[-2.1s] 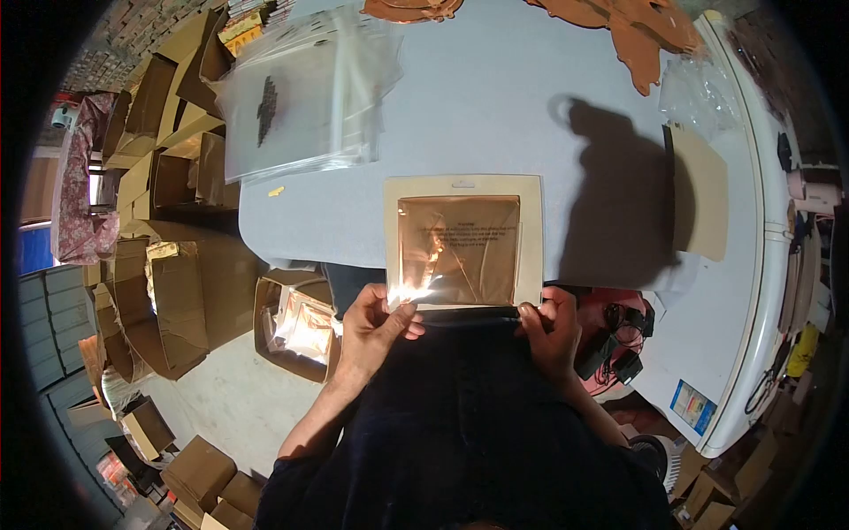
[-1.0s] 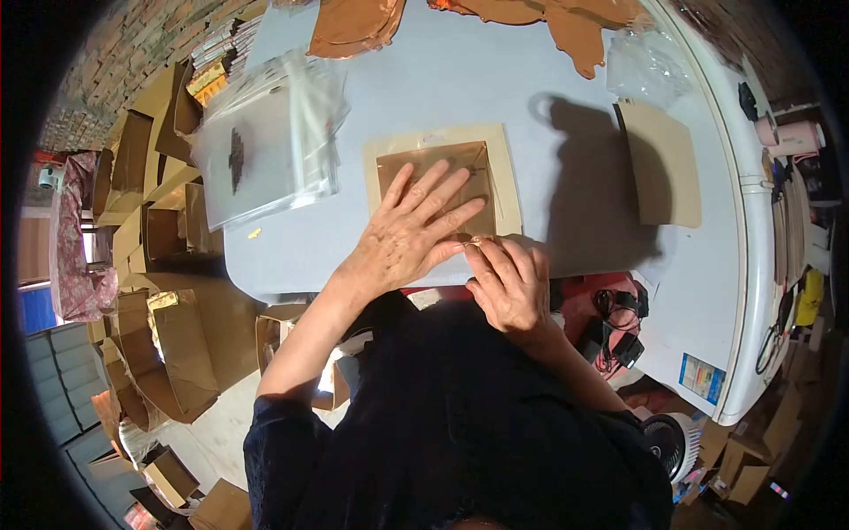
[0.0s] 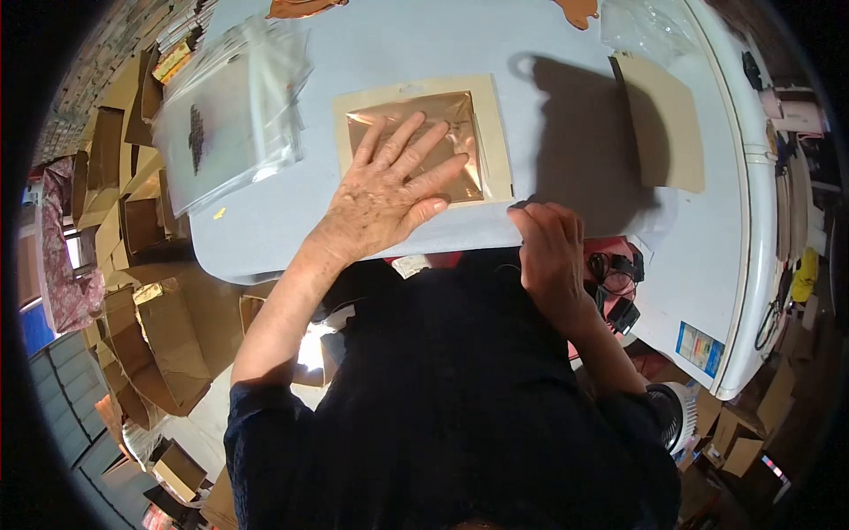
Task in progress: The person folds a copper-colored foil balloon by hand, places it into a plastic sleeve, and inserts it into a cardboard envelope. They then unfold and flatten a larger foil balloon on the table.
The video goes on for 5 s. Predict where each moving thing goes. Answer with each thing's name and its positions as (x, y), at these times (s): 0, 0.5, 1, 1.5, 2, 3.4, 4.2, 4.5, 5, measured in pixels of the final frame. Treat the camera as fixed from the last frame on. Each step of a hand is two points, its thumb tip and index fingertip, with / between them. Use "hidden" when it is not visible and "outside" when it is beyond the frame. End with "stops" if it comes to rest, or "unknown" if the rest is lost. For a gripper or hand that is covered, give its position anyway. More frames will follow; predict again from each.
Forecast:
packaged copper foil balloon in clear sleeve with card: (422, 146) (424, 146) (424, 145) (424, 144) (426, 138) (440, 175) (393, 209) (389, 211) (223, 263)
thin adhesive backing strip: hidden hidden (486, 224) (455, 278) (485, 361) hidden hidden hidden hidden
right hand: (528, 242)/(517, 218) (529, 246)/(521, 232) (529, 227)/(526, 218) (492, 290)/(490, 289) (508, 299)/(500, 267) (506, 228)/(523, 217) (480, 218)/(488, 182) (457, 183)/(444, 159) (408, 199)/(396, 186)

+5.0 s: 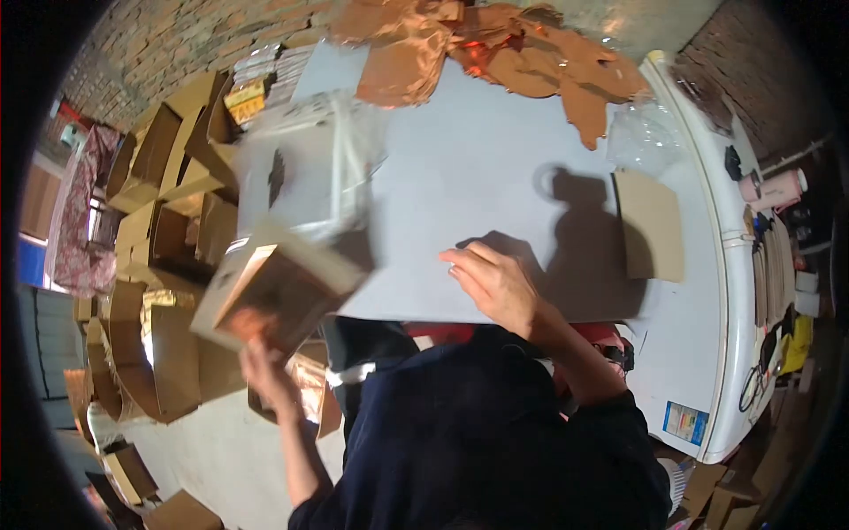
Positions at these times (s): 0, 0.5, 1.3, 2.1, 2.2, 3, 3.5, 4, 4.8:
packaged copper foil balloon in clear sleeve with card: (276, 291) (266, 405) (294, 374) stops
copper foil letter A balloon: hidden (513, 52) (505, 49) (500, 49) (497, 49) (512, 30) outside (498, 139) (470, 212)
left hand: (253, 340)/(261, 331) (256, 417)/(263, 415) (156, 304)/(150, 295) (482, 99)/(492, 83) (483, 89)/(492, 69) outside outside (445, 72)/(466, 60) (455, 282)/(453, 223)
right hand: (455, 272)/(447, 262) (522, 94)/(522, 89) (527, 90)/(525, 94) (511, 83)/(514, 76) (511, 84)/(512, 77) (502, 72)/(505, 74) (502, 45)/(508, 48) (498, 56)/(482, 77) (508, 260)/(527, 210)

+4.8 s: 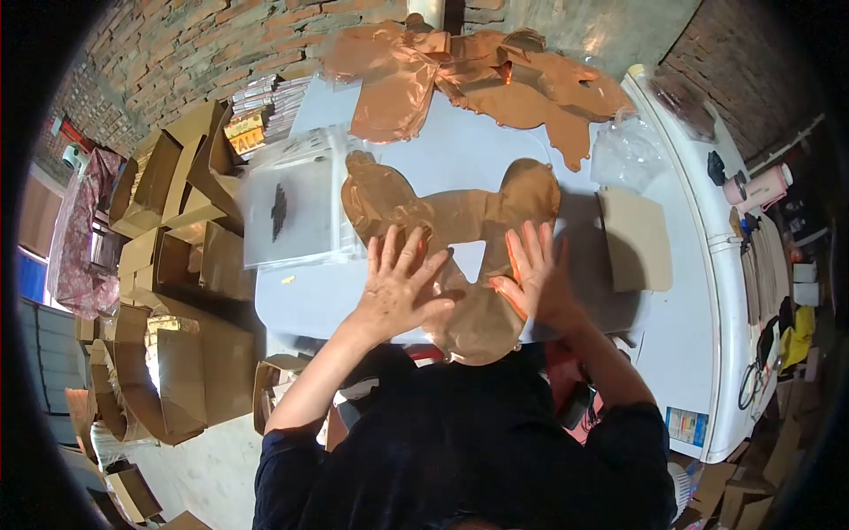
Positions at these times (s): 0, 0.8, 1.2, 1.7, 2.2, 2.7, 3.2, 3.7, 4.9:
large copper foil balloon: (397, 93) (397, 93) (397, 93) (390, 92) (399, 78) (397, 81) (396, 79) (396, 76) (385, 44)
left hand: (449, 306)/(444, 252) (360, 235)/(338, 196) (329, 240)/(307, 211) (336, 167)/(327, 140) (383, 111)/(381, 111) (376, 103)/(377, 111) (377, 103)/(376, 112) (381, 104)/(379, 112) (379, 44)/(375, 45)
right hand: (498, 283)/(514, 235) (459, 239)/(452, 223) (403, 164)/(399, 159) (402, 124)/(403, 122) (401, 110)/(408, 109) (401, 121)/(402, 120) (398, 108)/(404, 114) (400, 95)/(401, 94) (393, 96)/(396, 83)

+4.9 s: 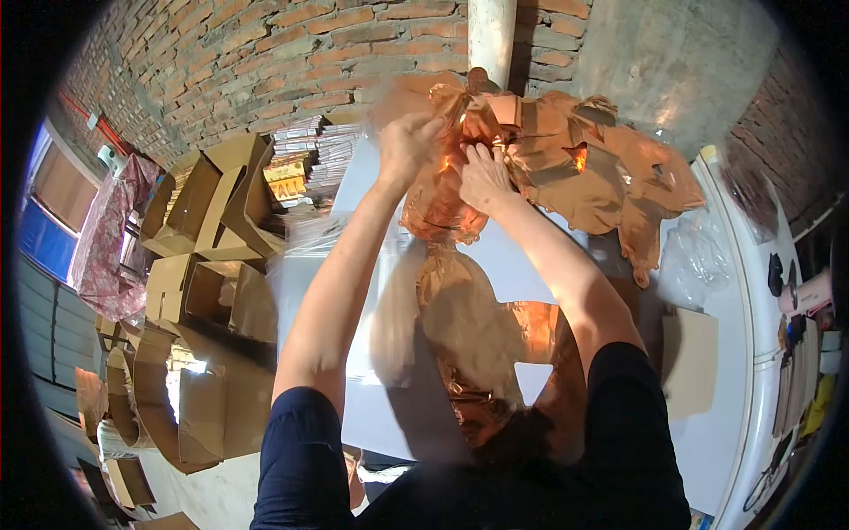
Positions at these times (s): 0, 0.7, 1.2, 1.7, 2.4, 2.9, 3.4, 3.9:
large copper foil balloon: (448, 117) (397, 64) (533, 233) (648, 301) outside (599, 404) (559, 410) (532, 400)
left hand: (442, 119)/(436, 117) outside unknown
right hand: (453, 177)/(457, 159) (444, 147)/(442, 124) (577, 210)/(534, 253) (597, 296)/(566, 287) (555, 428)/(499, 448) (627, 368)/(601, 350) (608, 253)/(609, 247) (566, 249)/(562, 238)

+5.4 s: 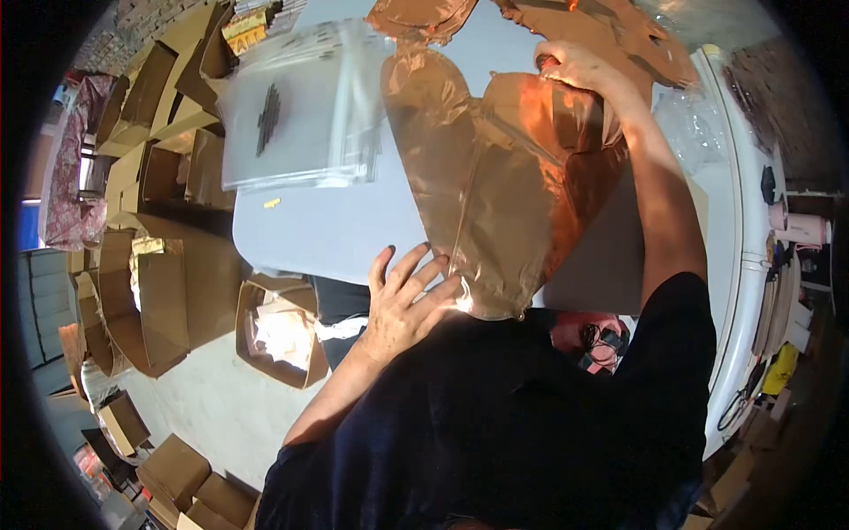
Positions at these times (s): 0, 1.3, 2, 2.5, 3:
left hand: (446, 299)/(457, 280) (449, 297)/(456, 280) (431, 311)/(440, 288) (433, 299)/(439, 286) (433, 299)/(438, 285)
right hand: (543, 72)/(543, 64) (544, 220)/(573, 181) (556, 193)/(582, 160) (537, 127)/(541, 99) (499, 88)/(500, 78)

